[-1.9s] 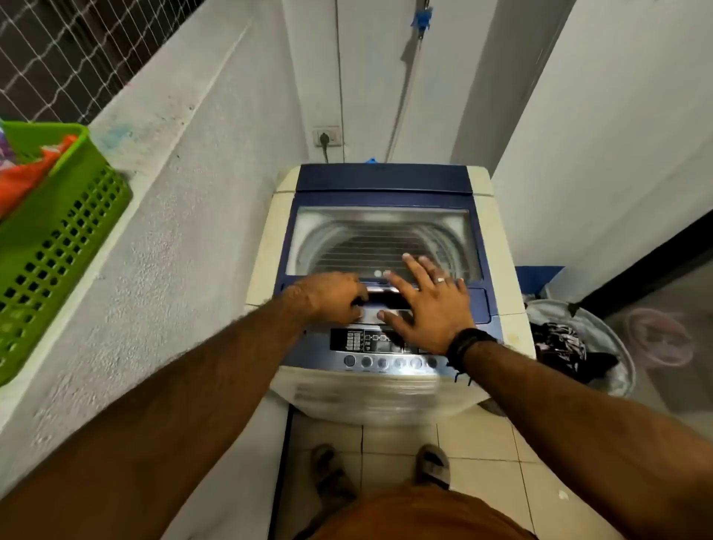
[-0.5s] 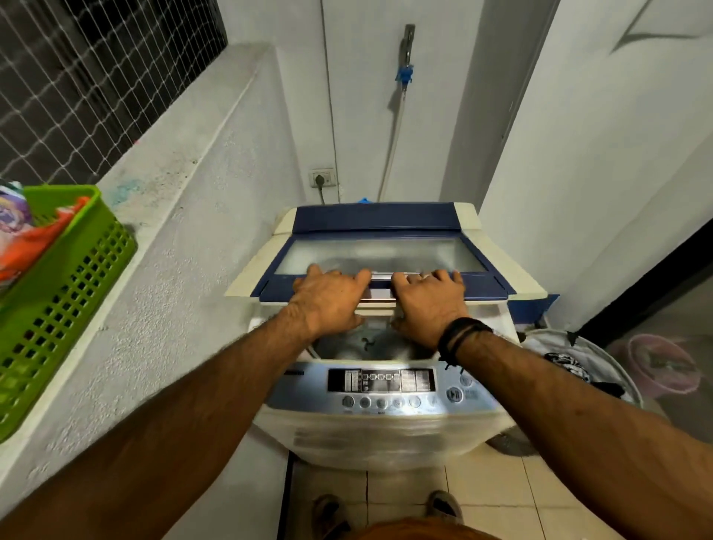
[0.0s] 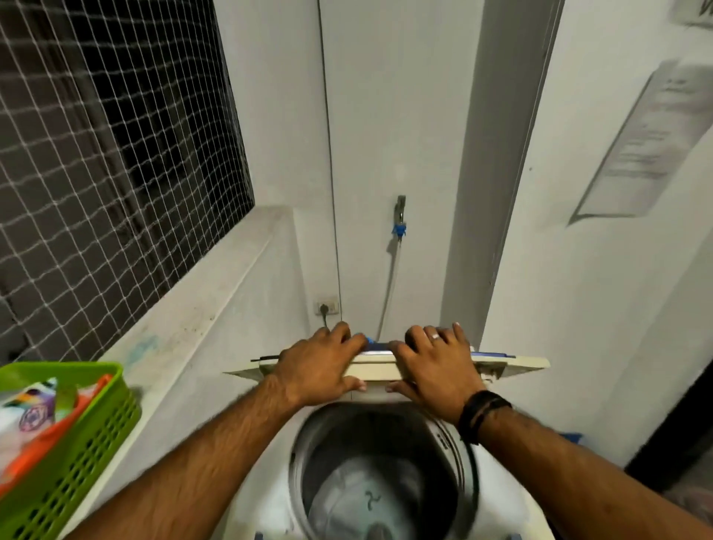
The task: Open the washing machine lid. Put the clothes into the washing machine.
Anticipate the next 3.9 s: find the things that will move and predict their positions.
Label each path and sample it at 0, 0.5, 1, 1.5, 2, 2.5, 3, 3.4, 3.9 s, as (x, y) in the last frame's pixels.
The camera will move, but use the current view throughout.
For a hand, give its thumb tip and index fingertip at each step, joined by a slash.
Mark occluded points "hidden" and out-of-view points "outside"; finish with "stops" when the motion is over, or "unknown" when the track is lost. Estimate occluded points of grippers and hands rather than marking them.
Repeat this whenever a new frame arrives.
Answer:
washing machine lid: (381, 365) (377, 334) (379, 330) (379, 329) (379, 328) (380, 324) (363, 317) stops
left hand: (368, 385)/(366, 342) (360, 290)/(356, 258) (361, 272)/(355, 249) (362, 270)/(355, 246) (367, 281)/(354, 250) (370, 288)/(356, 255) (428, 352)/(417, 310) (540, 440)/(525, 393) (647, 488)/(614, 454)
right hand: (389, 390)/(397, 349) (383, 293)/(388, 261) (381, 274)/(385, 249) (379, 275)/(386, 247) (383, 283)/(390, 251) (392, 288)/(403, 256) (450, 347)/(469, 311) (572, 434)/(594, 403) (685, 493)/(686, 473)

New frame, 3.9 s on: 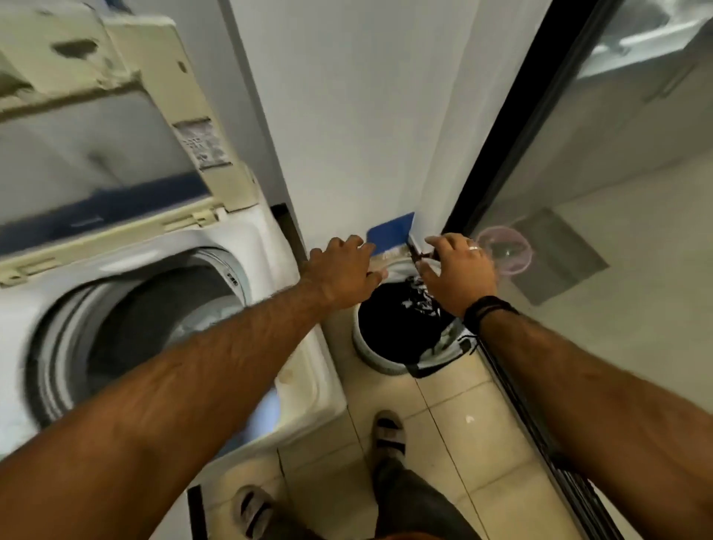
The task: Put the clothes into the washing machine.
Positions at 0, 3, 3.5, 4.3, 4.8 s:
black trousers: (396, 323) (10, 207) outside (179, 330) (222, 324)
left hand: (385, 270)/(370, 244) outside outside (44, 343)/(45, 319) (75, 343)/(77, 324)
right hand: (419, 262)/(430, 240) outside (220, 251)/(232, 245) (170, 331)/(185, 289) (270, 294)/(268, 285)

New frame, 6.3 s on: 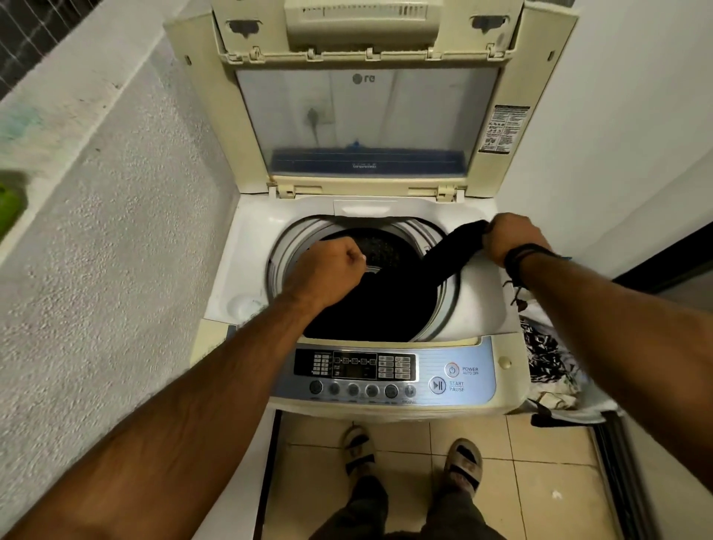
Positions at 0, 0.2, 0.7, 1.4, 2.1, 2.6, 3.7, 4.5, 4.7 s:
black trousers: (390, 298) (397, 289) (385, 314) stops
black-and-white patterned garment: (543, 354) (543, 354) (543, 354) (543, 354) (529, 349) (514, 355) (511, 373) (483, 376) (477, 373)
grey and blue clothes: hidden hidden hidden hidden (579, 353) (579, 353) (579, 353) (535, 349) (533, 346)
left hand: (361, 255)/(360, 260) (364, 244)/(362, 251) (419, 234)/(417, 239) (627, 313)/(616, 316) (541, 380)/(552, 347) (531, 363)/(527, 351) (557, 365)/(542, 353) (523, 366)/(506, 352) (521, 356)/(502, 345)
right hand: (492, 235)/(495, 233) (431, 237)/(426, 232) (464, 264)/(456, 259) (649, 358)/(643, 352) (543, 388)/(564, 377) (554, 379)/(554, 379) (562, 375)/(563, 367) (535, 350)/(531, 348) (548, 346)/(548, 349)

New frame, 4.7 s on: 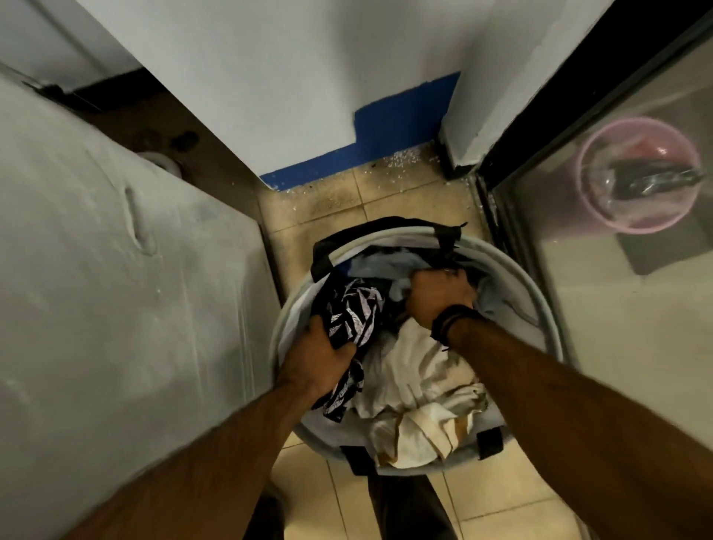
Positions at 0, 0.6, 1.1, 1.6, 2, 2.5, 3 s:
black-and-white patterned garment: (351, 323) (354, 325) (295, 219) hidden outside outside outside
grey and blue clothes: (407, 276) (437, 330) hidden hidden hidden outside outside
left hand: (353, 341)/(327, 319) (333, 378)/(323, 348) unknown
right hand: (410, 292)/(416, 291) (411, 348)/(418, 367) unknown

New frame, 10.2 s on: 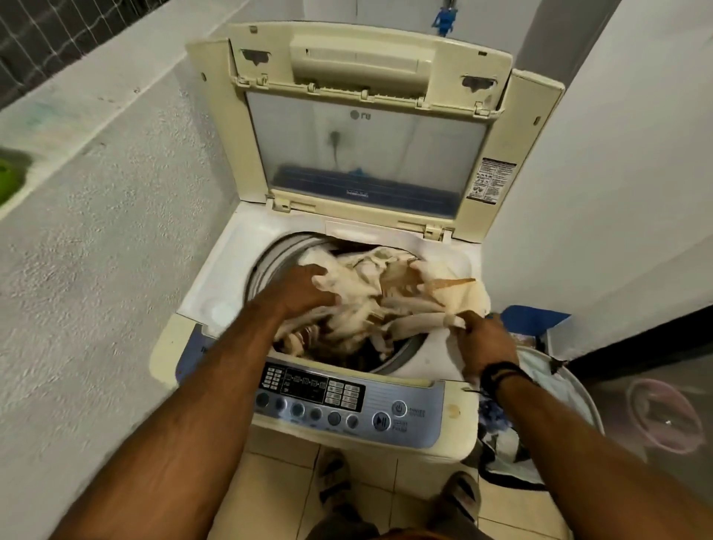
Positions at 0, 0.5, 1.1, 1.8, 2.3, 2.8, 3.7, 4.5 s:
cream striped sheet: (368, 301) (346, 264) (319, 312) (319, 312) hidden hidden hidden hidden
bundle with blue plaid shirt: (494, 414) (494, 414) (494, 414) (494, 414) (493, 396) (480, 409) (471, 442) (491, 442)
left hand: (338, 302)/(328, 274) (341, 236)/(332, 219) (414, 300)/(414, 293) (552, 404)/(541, 410) (504, 418)/(504, 397) (506, 409)/(499, 399) (468, 406)/(463, 395) (492, 415)/(484, 404)
right hand: (461, 325)/(460, 317) (369, 256)/(373, 207) (477, 321)/(479, 310) (574, 408)/(571, 408) (530, 423)/(539, 421) (517, 405)/(518, 411) (517, 443)/(516, 443) (532, 437)/(541, 431)

